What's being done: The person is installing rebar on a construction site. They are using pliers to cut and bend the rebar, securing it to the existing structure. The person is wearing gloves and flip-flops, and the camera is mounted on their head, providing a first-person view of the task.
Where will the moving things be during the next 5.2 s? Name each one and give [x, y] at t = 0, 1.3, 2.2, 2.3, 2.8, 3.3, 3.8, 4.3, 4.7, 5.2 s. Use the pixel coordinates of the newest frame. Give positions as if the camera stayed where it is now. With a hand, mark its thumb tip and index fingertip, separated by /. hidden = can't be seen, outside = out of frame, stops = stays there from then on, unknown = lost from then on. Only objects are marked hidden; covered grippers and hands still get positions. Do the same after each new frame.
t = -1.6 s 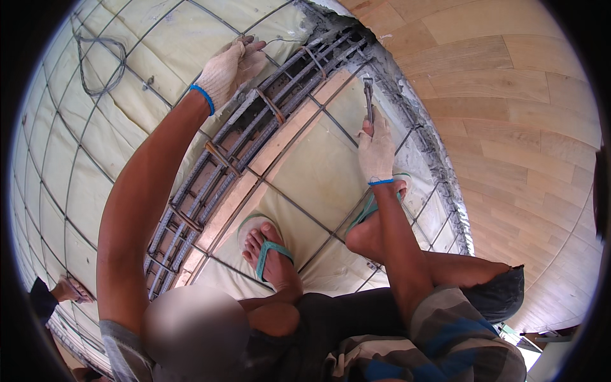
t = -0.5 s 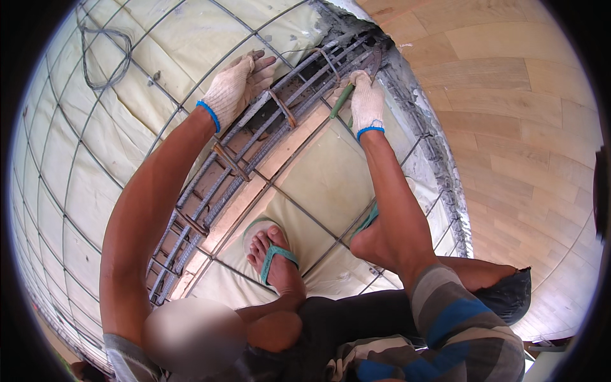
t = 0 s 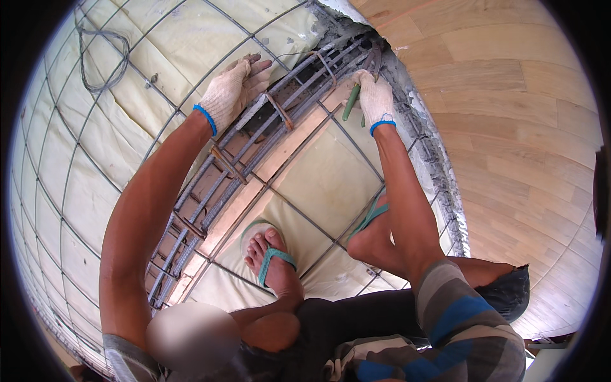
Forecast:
green-handled pliers: [362, 84] [365, 112] [360, 120] stops
short piece of tie wire: [286, 53] [313, 53] [311, 68] [313, 68] [320, 80] [319, 80] [314, 84] [375, 58] [370, 42] hidden
left hand: [246, 59]/[260, 57] [284, 48]/[298, 53] [290, 54]/[296, 58] [292, 53]/[297, 59] [298, 56]/[308, 62] [299, 55]/[307, 60] [295, 65]/[296, 64] [292, 64]/[291, 63] stops
right hand: [360, 71]/[352, 77] [353, 103]/[380, 86] [324, 64]/[322, 64] [328, 65]/[327, 62] [348, 71]/[339, 67] [343, 76]/[335, 71] [330, 81]/[324, 82] [381, 61]/[371, 66] [366, 44]/[364, 45] [364, 36]/[368, 39]

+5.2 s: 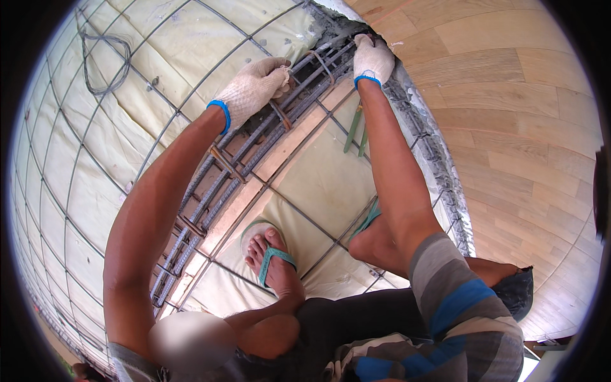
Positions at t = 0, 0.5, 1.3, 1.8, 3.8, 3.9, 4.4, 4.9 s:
short piece of tie wire: hidden hidden [364, 48] [350, 47] hidden hidden hidden hidden
left hand: [286, 69]/[288, 68] [286, 69]/[287, 67] [285, 69]/[288, 67] [296, 67]/[295, 63] [355, 45]/[347, 49] [359, 44]/[349, 47] [366, 38]/[358, 41] [345, 40]/[339, 39]
right hand: [360, 35]/[365, 39] [360, 30]/[367, 39] [367, 50]/[359, 50] [342, 52]/[356, 43] [367, 37]/[372, 48] [371, 36]/[373, 48] [368, 47]/[380, 47] [353, 39]/[356, 45]

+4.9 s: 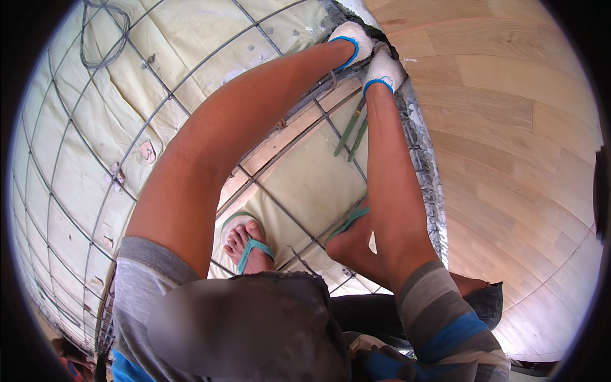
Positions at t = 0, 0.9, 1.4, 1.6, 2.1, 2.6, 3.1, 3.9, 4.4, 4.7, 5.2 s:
short piece of tie wire: hidden hidden hidden hidden [384, 54] [386, 52] [385, 48] [389, 51] [378, 44] [373, 46] [369, 43]
left hand: [371, 41]/[365, 39] [386, 47]/[381, 45] [389, 38]/[380, 38] [377, 28]/[369, 31] [382, 42]/[375, 43] [386, 45]/[382, 40] [383, 46]/[378, 41] [384, 51]/[383, 41] [365, 34]/[364, 30] [354, 36]/[347, 29] [347, 40]/[342, 32]
right hand: [380, 42]/[381, 47] [385, 47]/[389, 53] [383, 49]/[387, 52] [375, 43]/[379, 46] [377, 53]/[381, 54] [384, 54]/[385, 48] [391, 46]/[381, 46] [385, 50]/[392, 47] [385, 50]/[401, 53] [382, 53]/[394, 50] [380, 46]/[386, 51]

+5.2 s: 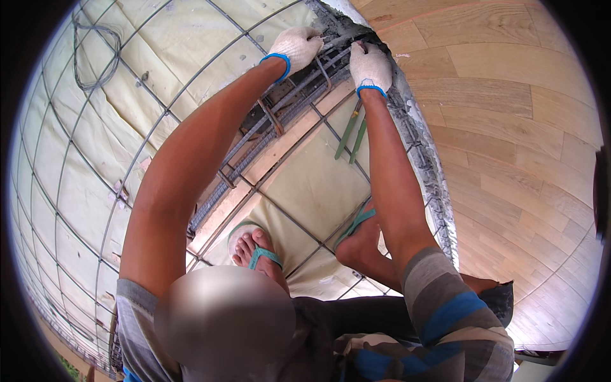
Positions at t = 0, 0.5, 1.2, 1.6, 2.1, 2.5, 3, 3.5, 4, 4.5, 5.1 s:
left hand: [321, 42]/[315, 34] [321, 34]/[315, 28] [308, 75]/[306, 62] [263, 92]/[257, 77] [263, 94]/[258, 80] [264, 93]/[257, 80] [263, 93]/[255, 80] [263, 94]/[256, 80] [264, 93]/[255, 80] [286, 55]/[277, 43] [356, 35]/[342, 38]
right hand: [355, 43]/[362, 47] [360, 66]/[370, 65] [365, 71]/[354, 66] [383, 58]/[358, 44] [366, 54]/[354, 54] [349, 46]/[366, 38] [344, 45]/[359, 38] [342, 47]/[360, 36] [349, 47]/[366, 39] [340, 60]/[356, 45] [331, 65]/[345, 45]

